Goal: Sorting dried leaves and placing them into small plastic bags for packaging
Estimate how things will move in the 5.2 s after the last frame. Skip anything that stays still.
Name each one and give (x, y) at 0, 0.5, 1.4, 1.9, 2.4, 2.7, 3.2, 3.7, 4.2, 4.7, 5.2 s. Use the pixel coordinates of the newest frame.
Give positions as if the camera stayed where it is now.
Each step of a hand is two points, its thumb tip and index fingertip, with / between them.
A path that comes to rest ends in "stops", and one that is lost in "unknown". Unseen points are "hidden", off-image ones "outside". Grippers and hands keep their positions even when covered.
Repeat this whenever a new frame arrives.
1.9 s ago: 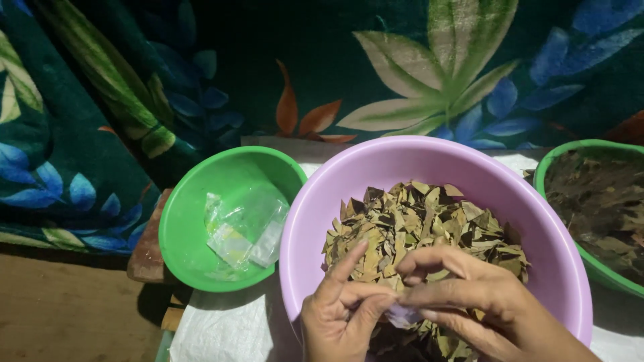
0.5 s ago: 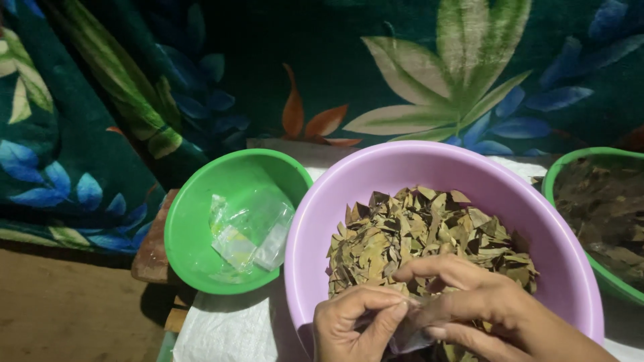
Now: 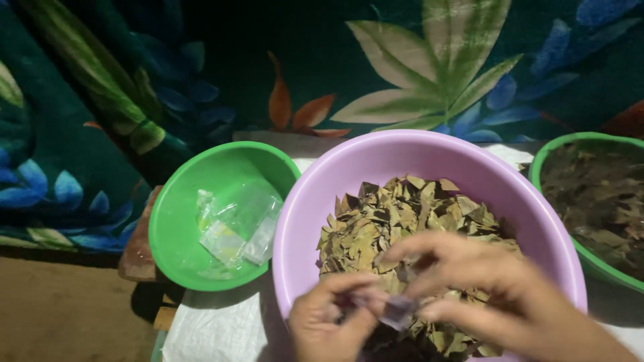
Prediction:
small clear plastic bag: (394, 310) (367, 282) (376, 289) (369, 300) (385, 311) (382, 309) (391, 311) (380, 324) (390, 302) (385, 304) (363, 280)
olive-brown dried leaf: hidden hidden (435, 238) (420, 255) (394, 277) (383, 284) (386, 295) (383, 313) (390, 298) hidden hidden
left hand: (385, 296)/(370, 275) (346, 287)/(353, 277) (371, 287)/(340, 235) (358, 281)/(350, 277) (368, 300)/(364, 293) (374, 305)/(361, 287) (385, 314)/(370, 288) (395, 319)/(366, 283) (406, 327)/(373, 260) (373, 301)/(364, 299) (349, 287)/(325, 248)
right hand: (423, 301)/(398, 294) (423, 219)/(400, 208) (437, 253)/(432, 228) (430, 255)/(419, 247) (392, 288)/(393, 276) (396, 282)/(396, 278) (400, 293)/(407, 288) (414, 323)/(384, 315) (418, 304)/(390, 313) (421, 306)/(400, 299) (419, 244)/(403, 246)

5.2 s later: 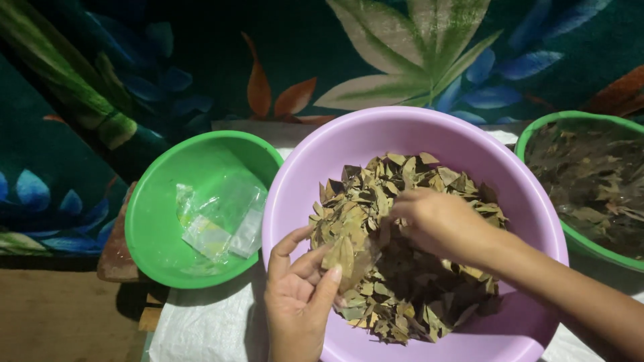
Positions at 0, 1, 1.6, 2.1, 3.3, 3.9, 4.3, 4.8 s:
small clear plastic bag: (352, 263) (356, 261) (366, 275) (375, 286) (377, 296) (363, 269) (374, 276) (380, 276)
yellowish dried leaf: hidden (388, 216) (409, 238) (402, 268) hidden (394, 276) (412, 256) (406, 266)
left hand: (339, 272)/(313, 234) (340, 269)/(343, 256) (355, 267)/(334, 228) (368, 284)/(345, 232) (371, 276)/(381, 264) (370, 291)/(372, 263) (367, 275)/(371, 269) (373, 275)/(390, 269)
right hand: (406, 227)/(391, 229) (393, 207)/(395, 196) (409, 248)/(403, 226) (409, 273)/(396, 265) (392, 278)/(398, 274) (394, 273)/(382, 256) (428, 256)/(417, 243) (411, 270)/(406, 255)

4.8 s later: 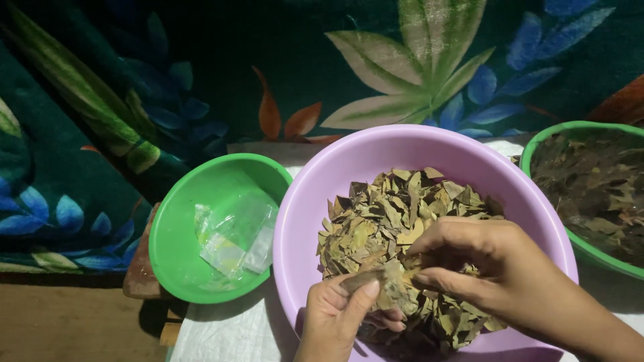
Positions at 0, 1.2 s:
yellowish dried leaf: (411, 277) (398, 288)
left hand: (380, 286)/(398, 280) (381, 304)/(406, 289)
right hand: (416, 281)/(410, 266) (407, 283)/(423, 282)

